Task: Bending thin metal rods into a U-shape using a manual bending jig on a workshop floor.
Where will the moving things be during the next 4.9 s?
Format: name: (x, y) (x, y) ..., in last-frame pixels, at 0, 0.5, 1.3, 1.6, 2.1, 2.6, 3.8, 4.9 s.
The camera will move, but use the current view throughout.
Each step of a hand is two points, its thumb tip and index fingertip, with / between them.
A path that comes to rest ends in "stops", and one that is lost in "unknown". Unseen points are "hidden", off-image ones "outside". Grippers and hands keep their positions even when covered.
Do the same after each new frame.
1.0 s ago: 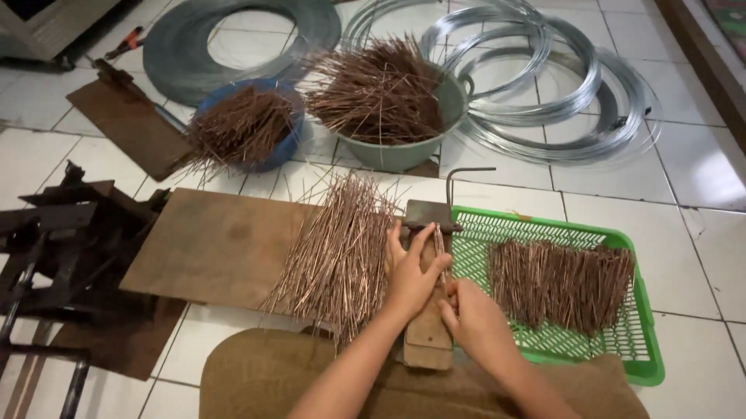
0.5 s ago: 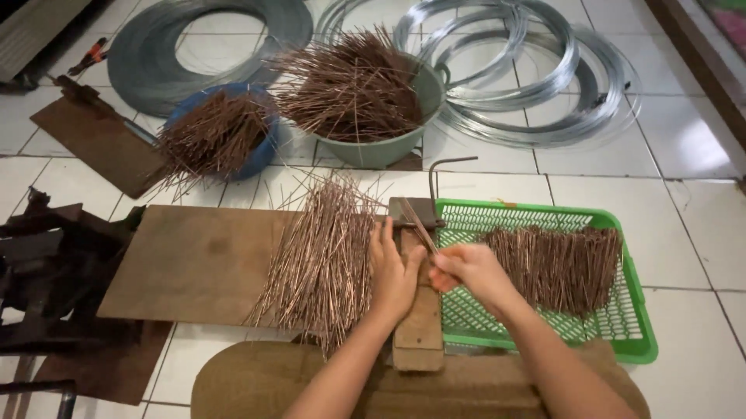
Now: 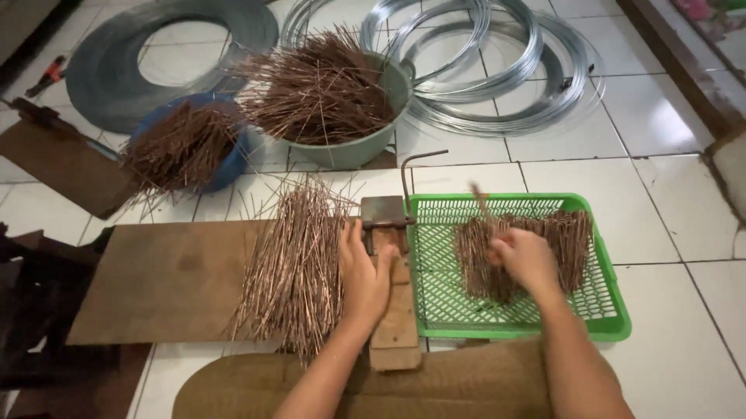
small bunch of straight copper rods: hidden hidden hidden hidden hidden hidden (338, 209) (305, 285)
left hand: (391, 243)/(359, 219) (355, 256)/(337, 236) (297, 254)/(290, 269) (295, 256)/(285, 271) (281, 262)/(282, 265) (274, 245)/(274, 258) (349, 212)/(347, 203) (283, 264)/(292, 248)
right hand: (482, 247)/(489, 242) (515, 265)/(519, 267) (368, 276)/(365, 268) (351, 277)/(347, 268) (350, 281)/(346, 275) (349, 284)/(344, 277) (394, 261)/(383, 247) (366, 269)/(356, 269)

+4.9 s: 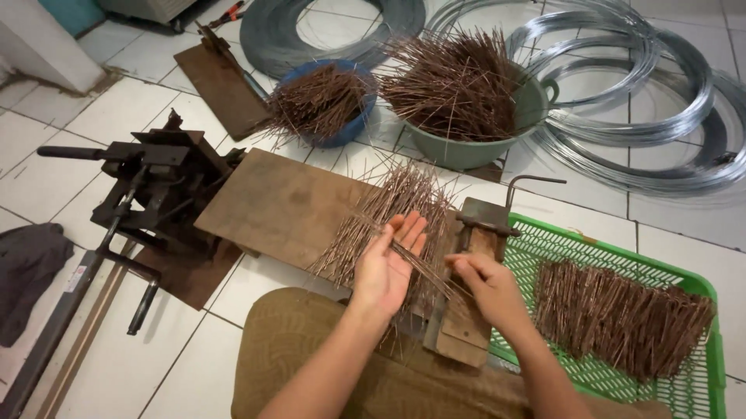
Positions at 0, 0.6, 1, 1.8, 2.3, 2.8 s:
small bunch of straight copper rods: (402, 253) (437, 241) (436, 243) (445, 251) (451, 267) (536, 200)
left hand: (391, 227)/(403, 216) (448, 233)/(454, 217) (452, 243)/(456, 224) (455, 247)/(462, 230) (458, 247)/(467, 233) (527, 241)/(536, 203)
right hand: (457, 262)/(445, 259) (467, 290)/(456, 290) (473, 292)/(465, 290) (482, 292)/(475, 297) (475, 296)/(452, 311) (492, 275)/(487, 278)

